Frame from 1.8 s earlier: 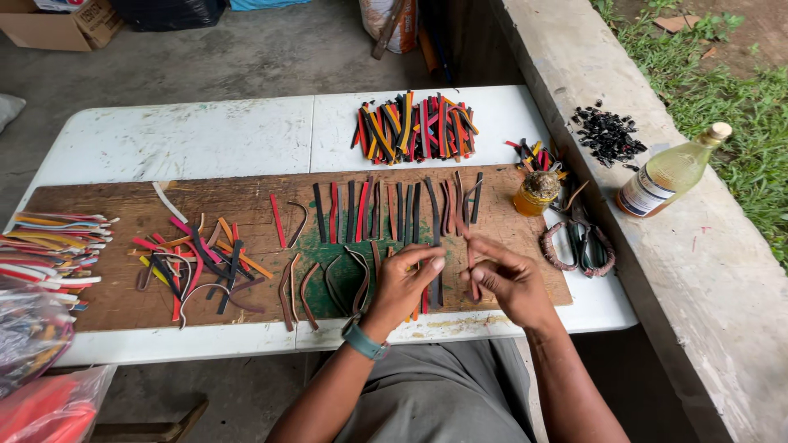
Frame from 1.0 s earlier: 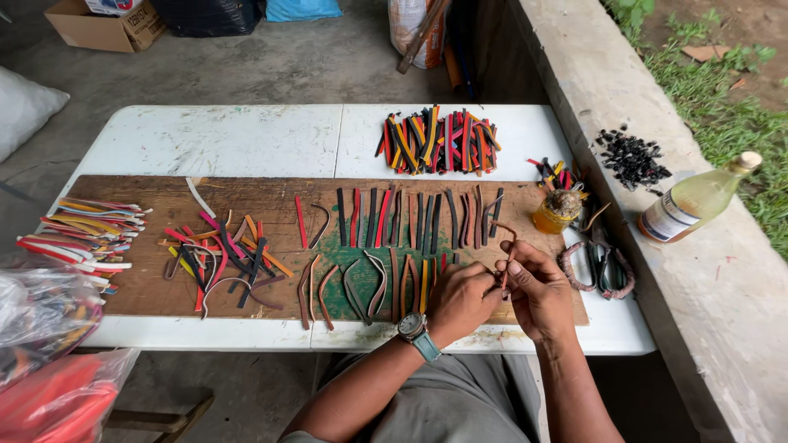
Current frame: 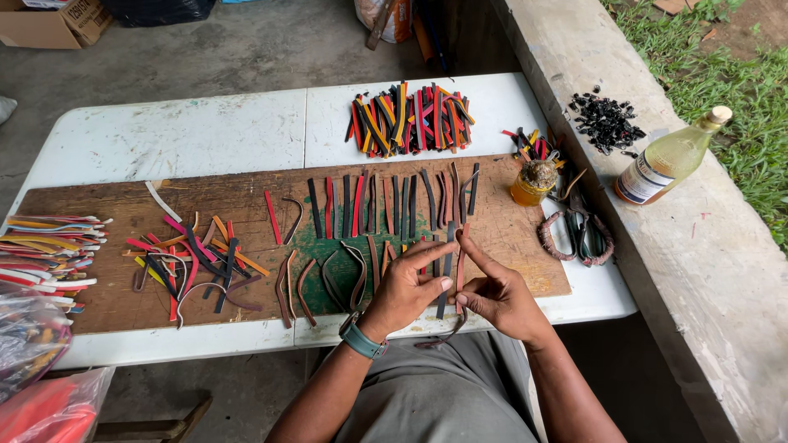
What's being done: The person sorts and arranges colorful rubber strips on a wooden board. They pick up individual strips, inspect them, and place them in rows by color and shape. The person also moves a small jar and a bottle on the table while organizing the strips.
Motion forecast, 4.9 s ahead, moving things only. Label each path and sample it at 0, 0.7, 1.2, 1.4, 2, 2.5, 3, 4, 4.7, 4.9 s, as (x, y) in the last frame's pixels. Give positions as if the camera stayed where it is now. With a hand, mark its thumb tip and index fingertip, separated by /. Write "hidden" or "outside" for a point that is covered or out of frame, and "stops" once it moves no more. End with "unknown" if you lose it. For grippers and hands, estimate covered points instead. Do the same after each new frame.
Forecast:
reddish-brown rubber strip: (461, 268) (457, 266) (448, 264) (452, 266) (447, 268) (448, 274) (452, 279) (448, 286) (446, 291) (446, 293)
flat black rubber strip: (446, 269) (461, 262) (470, 251) (486, 250) (487, 249) (481, 267) (487, 264) (489, 267) (488, 278) (492, 277)
left hand: (448, 281)/(456, 243) (448, 285)/(453, 237) (443, 280)/(448, 233) (443, 282)/(446, 233) (441, 275)/(444, 232) (437, 274)/(445, 252) (436, 277)/(439, 252) (441, 279)/(445, 257) stops
right hand: (459, 301)/(463, 240) (455, 299)/(461, 239) (457, 291)/(475, 228) (458, 282)/(475, 229) (450, 281)/(463, 241) (451, 279)/(448, 272) stops

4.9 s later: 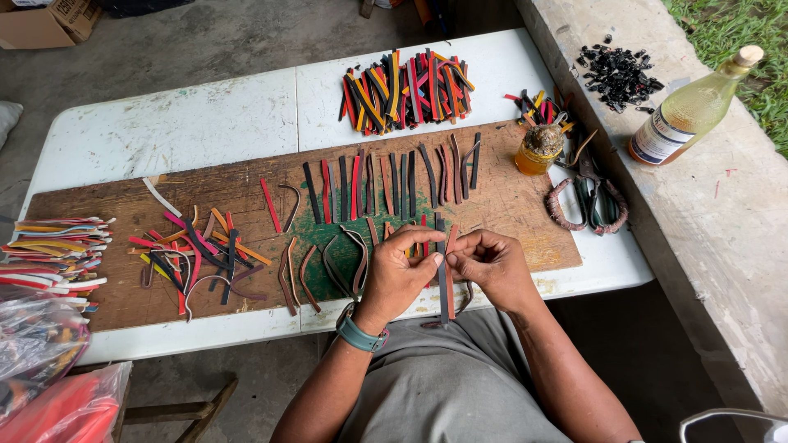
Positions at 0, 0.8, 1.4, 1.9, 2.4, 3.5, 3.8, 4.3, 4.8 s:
reddish-brown rubber strip: (449, 272) (450, 274) (450, 276) (447, 282) (452, 281) (450, 289) (435, 277) (450, 274) (451, 271)
flat black rubber strip: (442, 272) (443, 274) (444, 277) (441, 282) (445, 281) (444, 289) (430, 275) (443, 274) (445, 271)
left hand: (438, 256)/(443, 235) (440, 260)/(444, 241) (437, 248)/(439, 241) (439, 254)/(438, 234) (444, 249)/(441, 239) (443, 246)/(440, 243) (433, 242)/(435, 234) (440, 263)/(433, 240) (439, 249)/(424, 241)
right hand: (455, 258)/(453, 250) (454, 258)/(451, 253) (455, 254)/(455, 249) (458, 252)/(456, 247) (460, 247)/(456, 244) (455, 252)/(456, 252) (452, 259)/(457, 231) (456, 261)/(464, 231) (454, 259)/(466, 229)

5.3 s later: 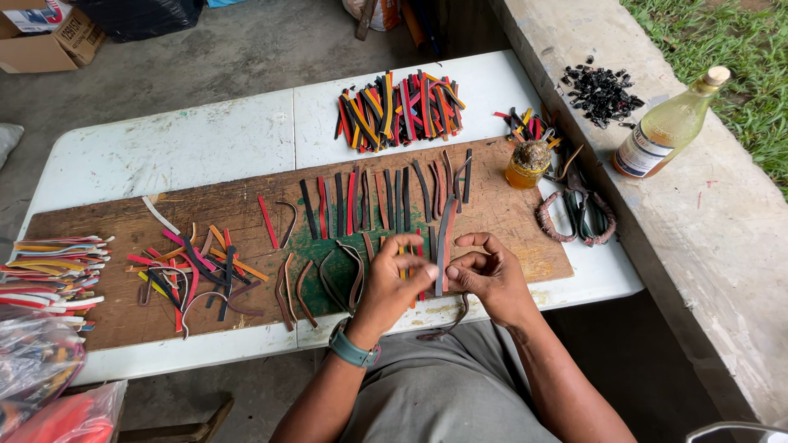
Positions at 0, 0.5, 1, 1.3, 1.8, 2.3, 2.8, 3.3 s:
reddish-brown rubber strip: (449, 244) (445, 234) (445, 229) (482, 220) (492, 229) (490, 221) stops
flat black rubber strip: (442, 245) (437, 233) (438, 230) (475, 220) (484, 229) (485, 221) stops
left hand: (434, 268)/(423, 241) (435, 275)/(422, 251) (439, 276)/(432, 266) (479, 263)/(469, 260) (505, 298)/(502, 289) (506, 301)/(511, 286) (498, 305)/(509, 286) (504, 315)/(511, 280)
right hand: (453, 269)/(458, 244) (448, 275)/(456, 247) (454, 276)/(463, 243) (489, 262)/(500, 240) (515, 256)/(510, 240) (488, 237)/(486, 213) stops

